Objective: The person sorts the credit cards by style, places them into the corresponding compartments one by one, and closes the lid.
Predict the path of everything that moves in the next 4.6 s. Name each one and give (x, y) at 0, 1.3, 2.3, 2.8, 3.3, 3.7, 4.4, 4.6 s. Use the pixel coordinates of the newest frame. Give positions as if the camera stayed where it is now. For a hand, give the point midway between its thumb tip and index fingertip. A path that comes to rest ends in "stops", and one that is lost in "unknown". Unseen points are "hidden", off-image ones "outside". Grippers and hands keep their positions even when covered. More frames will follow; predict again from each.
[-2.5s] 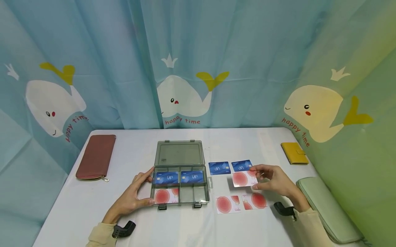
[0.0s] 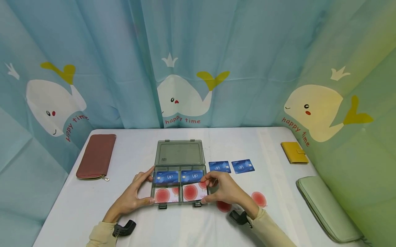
right hand: (209, 192) (210, 193) (236, 165) (235, 167) (236, 169) (236, 168) (233, 169) (232, 170)

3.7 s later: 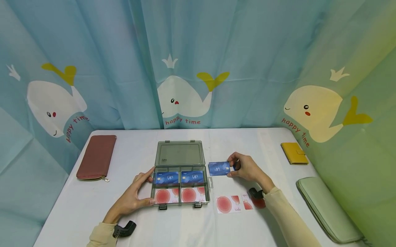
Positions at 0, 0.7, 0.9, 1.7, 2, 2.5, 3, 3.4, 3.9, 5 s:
blue VIP card: (219, 168) (217, 169) (217, 169) (221, 163) (219, 158) (205, 159) (192, 161) (183, 164) (173, 171) (168, 175)
right hand: (236, 169) (233, 170) (232, 170) (236, 164) (235, 159) (222, 159) (208, 161) (199, 163) (189, 169) (183, 173)

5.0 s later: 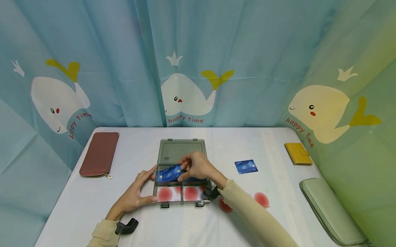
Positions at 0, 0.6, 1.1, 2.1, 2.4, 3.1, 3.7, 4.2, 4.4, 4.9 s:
right hand: (186, 172) (186, 174) (194, 168) (252, 165) (260, 165) (260, 167) (260, 169) stops

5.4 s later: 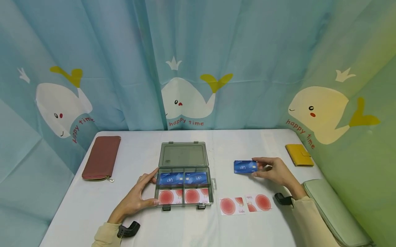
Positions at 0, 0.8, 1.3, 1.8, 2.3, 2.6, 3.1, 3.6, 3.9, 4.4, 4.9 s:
blue VIP card: (246, 167) (228, 168) (215, 173) (205, 177) (201, 176) (198, 176) (196, 177) stops
right hand: (261, 168) (243, 169) (231, 172) (220, 176) (215, 176) (212, 175) (210, 177) (216, 177) (231, 184) (246, 199) (251, 209)

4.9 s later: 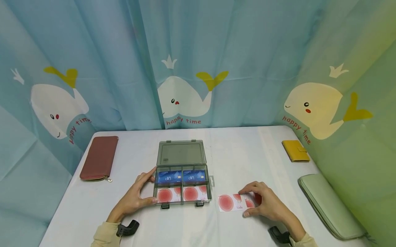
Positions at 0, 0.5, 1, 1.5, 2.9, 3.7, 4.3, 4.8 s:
pink and white card: (230, 202) (230, 202) (228, 202) (227, 201) (226, 198) (213, 182) (193, 180) (179, 183)
right hand: (248, 205) (247, 202) (245, 200) (245, 202) (242, 198) (231, 182) (211, 181) (196, 183)

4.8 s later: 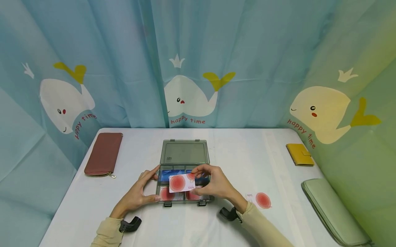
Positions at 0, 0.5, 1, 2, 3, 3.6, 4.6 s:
pink and white card: (183, 183) (176, 187) (175, 190) (172, 193) stops
right hand: (200, 183) (193, 187) (190, 190) (202, 186) (265, 192) (272, 202) (273, 202)

